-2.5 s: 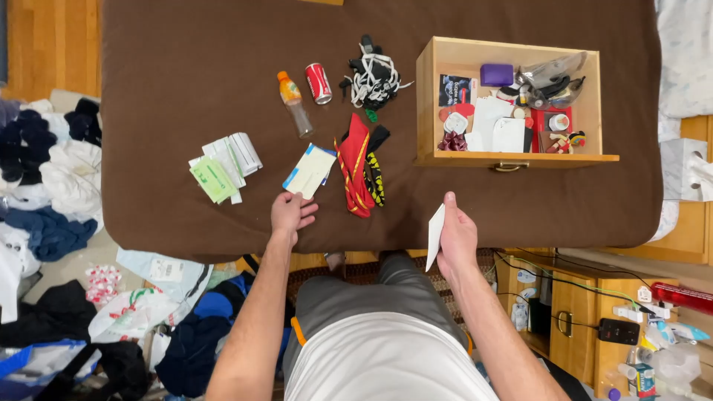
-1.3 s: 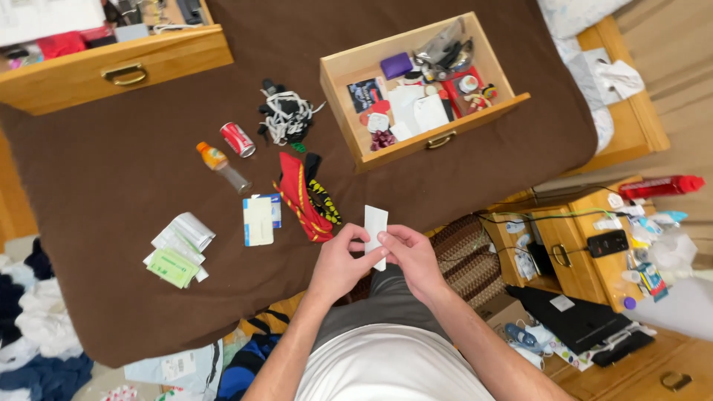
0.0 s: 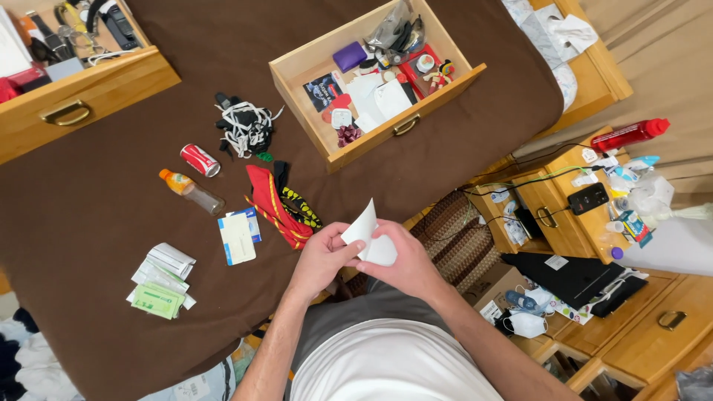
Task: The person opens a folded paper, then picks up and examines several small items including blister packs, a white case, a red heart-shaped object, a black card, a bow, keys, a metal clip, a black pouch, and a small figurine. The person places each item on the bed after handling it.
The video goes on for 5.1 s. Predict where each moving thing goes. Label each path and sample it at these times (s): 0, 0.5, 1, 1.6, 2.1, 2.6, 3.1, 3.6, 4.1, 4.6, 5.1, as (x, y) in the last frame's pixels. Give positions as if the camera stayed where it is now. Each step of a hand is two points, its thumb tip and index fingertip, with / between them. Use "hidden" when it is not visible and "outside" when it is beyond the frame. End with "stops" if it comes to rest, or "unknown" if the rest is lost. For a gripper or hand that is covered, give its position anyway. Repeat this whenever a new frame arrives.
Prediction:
folded white paper sheet: (369, 237) (363, 234) (363, 231) (348, 238) (328, 228) (328, 229) (328, 227) (326, 231) (323, 232) (316, 227) (322, 222)
left hand: (363, 245)/(363, 234) (358, 236)/(350, 246) (328, 233)/(329, 239) (339, 232)/(341, 240) (313, 238)/(316, 229) (312, 239)/(316, 232) (312, 237)/(317, 231) (312, 234)/(316, 232) (305, 232)/(308, 231) (305, 220)/(316, 216) (278, 232)/(288, 224)
right hand: (355, 265)/(372, 236) (349, 264)/(366, 214) (406, 212)/(393, 217) (354, 214)/(353, 202) (366, 204)/(364, 191) (366, 201)/(358, 194) (368, 201)/(358, 192) (366, 212)/(356, 204) (363, 218)/(359, 211) (331, 236)/(333, 235) (364, 226)/(364, 224)

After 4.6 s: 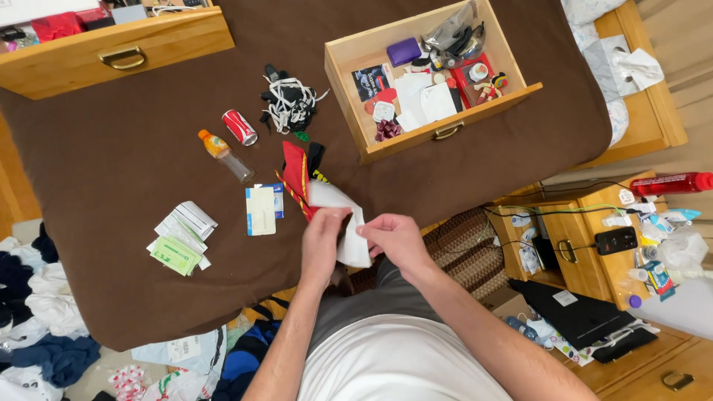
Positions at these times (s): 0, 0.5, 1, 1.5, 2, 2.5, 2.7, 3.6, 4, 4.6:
folded white paper sheet: (346, 221) (352, 217) (339, 223) (333, 220) (332, 221) (334, 224) (339, 225) (357, 256) (352, 234) (332, 218)
left hand: (338, 212)/(348, 210) (308, 217)/(318, 212) (282, 198)/(281, 193) (282, 179)/(280, 173) (283, 180)/(282, 172) (286, 184)/(286, 176) (295, 190)/(295, 183) (346, 243)/(346, 220) (345, 237)/(347, 229) (329, 232)/(327, 224)
right hand: (359, 232)/(361, 232) (393, 229)/(393, 227) (379, 273)/(378, 274) (362, 288)/(359, 279) (360, 290)/(358, 282) (361, 289)/(358, 282) (361, 282)/(359, 276) (356, 242)/(367, 206) (362, 234)/(365, 220) (358, 198)/(353, 195)

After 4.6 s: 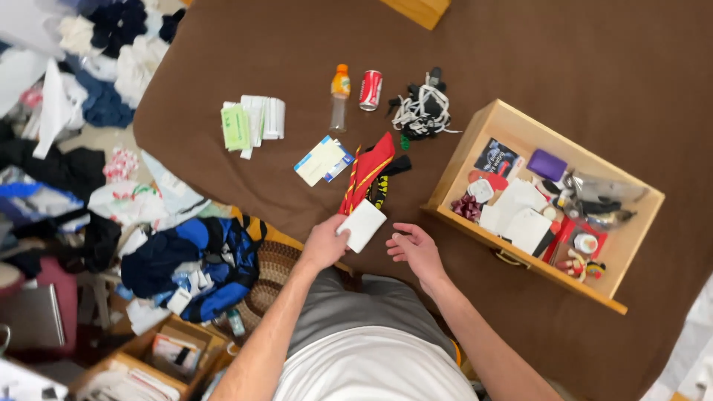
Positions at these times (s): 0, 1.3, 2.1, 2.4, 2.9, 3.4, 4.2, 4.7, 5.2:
green packets: (235, 127) (228, 123) (194, 139) (219, 136) (229, 138) (269, 155) stops
clear plastic zip bag: hidden hidden (218, 143) (244, 148) (287, 156) (293, 156) (290, 159) (311, 181) (316, 184)
left hand: (349, 232)/(355, 224) (237, 143)/(237, 142) (207, 140)/(207, 139) (233, 139)/(238, 138) (241, 141)/(250, 142) (262, 163)/(249, 162) (274, 173)/(281, 172) (247, 132)/(240, 133) (257, 128)/(251, 127)
right hand: (396, 236)/(395, 228) (343, 217)/(337, 217) (314, 203)/(309, 203) (282, 181)/(286, 175) (290, 159)/(291, 157) (296, 160)/(296, 156) (296, 165)/(296, 163) (306, 186)/(310, 182) (311, 188)/(313, 187)

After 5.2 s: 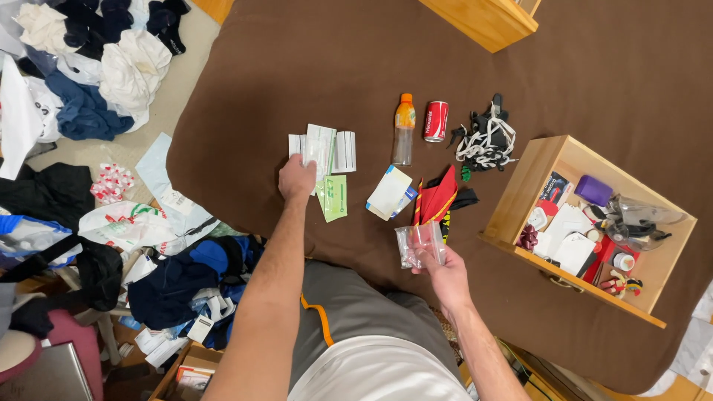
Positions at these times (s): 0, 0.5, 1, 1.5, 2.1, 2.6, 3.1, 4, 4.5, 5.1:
clear plastic zip bag: (420, 245) (411, 239) (407, 239) (405, 241) (395, 237) (395, 233) (391, 242) (397, 250) (391, 252) (389, 260)
small clear plastic bag: hidden (277, 162) (276, 183) (292, 201) (317, 224) (297, 210) (346, 249) (382, 259) (388, 254) (387, 261)
blister pack of dark pills: hidden (280, 168) (278, 184) (290, 191) (322, 212) (313, 207) stops
left hand: (315, 163)/(303, 159) (278, 174)/(278, 169) (270, 191)/(266, 186) (295, 199)/(293, 192) (311, 210)/(312, 203) (294, 211)/(291, 201) (337, 242)/(331, 230) (382, 253)/(375, 238) (388, 242)/(386, 237) (376, 262)/(372, 231)
right hand: (416, 251)/(415, 247) (410, 245)/(407, 240) (408, 241)/(405, 238) (405, 245)/(403, 243) (397, 242)/(394, 240) (396, 235)/(393, 236) (392, 242)/(390, 239) (391, 251)/(393, 236) (393, 251)/(389, 230) (390, 250)/(379, 237)

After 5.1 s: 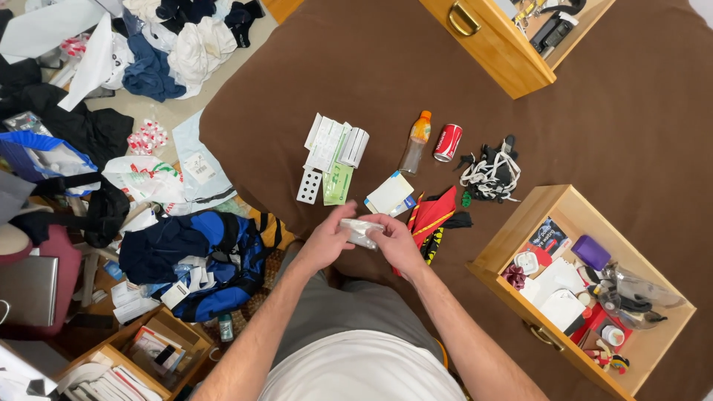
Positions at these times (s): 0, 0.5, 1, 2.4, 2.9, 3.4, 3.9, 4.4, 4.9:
clear plastic zip bag: (361, 232) (349, 231) (323, 223) (284, 125) stops
small clear plastic bag: (359, 232) (347, 231) (321, 223) (284, 125) stops
white printed slip with green stripe: (325, 144) (325, 144) (325, 144) (372, 146) (379, 175) (382, 170) (368, 186) (359, 195) (359, 196)
long thin white wrapped stick: hidden hidden hidden (328, 119) (335, 125) (314, 123) (297, 147) (291, 176) (287, 168)
small pale green strip: hidden hidden hidden (324, 112) (331, 122) (324, 119) (308, 151) (314, 182) (314, 182)
left hand: (349, 231)/(354, 205) (335, 229)/(347, 224) (324, 228)/(329, 230) (310, 143)/(314, 139) (330, 145)/(325, 126) (318, 128)/(325, 125) (302, 164)/(305, 162) (301, 189)/(303, 191) (285, 186)/(293, 185)
right hand: (367, 231)/(360, 217) (364, 230)/(362, 223) (339, 224)/(331, 221) (373, 154)/(376, 153) (386, 179)/(385, 178) (385, 170)/(384, 168) (377, 188)/(375, 187) (367, 198)/(364, 199) (367, 198)/(364, 200)

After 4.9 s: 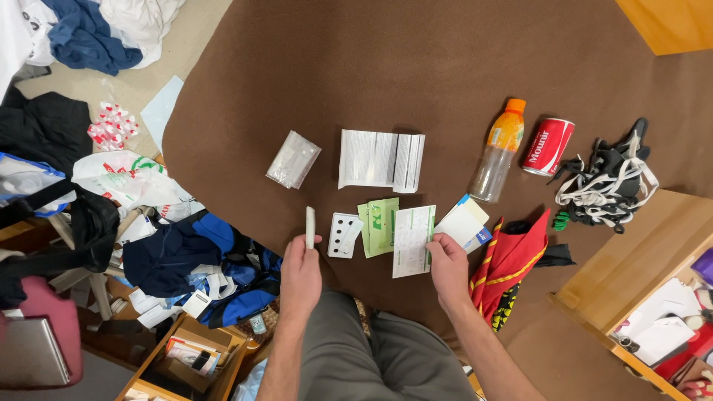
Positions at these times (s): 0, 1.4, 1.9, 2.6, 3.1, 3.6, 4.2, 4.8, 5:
green packets: (379, 226) (379, 226) (379, 226) (379, 226) (379, 226) (381, 225) (389, 183) (374, 130) (374, 130)
blister pack of dark pills: (343, 235) (357, 233) (371, 195) (327, 213) (352, 213) (342, 222) (338, 223) (374, 210) (394, 201)
white printed slip with green stripe: (413, 241) (363, 130) (450, 178) (383, 154) (391, 142) (399, 135) stops
long thin white wrapped stick: (310, 228) (330, 241) (343, 199) (298, 223) (323, 226) (317, 236) (311, 236) (345, 221) (355, 198)
small pale green strip: (350, 234) (363, 229) hidden hidden (358, 207) (344, 221) (339, 221) (375, 209) (388, 201)
left hand: (309, 249)/(318, 239) (352, 244)/(351, 220) (367, 215)/(360, 188) (320, 227)/(314, 201) (345, 224)/(342, 204) (334, 237)/(331, 216) (327, 241)/(328, 216) (371, 230)/(360, 199) (377, 216)/(381, 188)
right hand: (426, 244)/(421, 247) (396, 125)/(390, 126) (468, 191)/(466, 184) (391, 203)/(391, 191) (384, 193)/(378, 186) (375, 236)/(400, 223) (390, 201)/(390, 181) (395, 219)/(388, 212) (397, 206)/(395, 203)

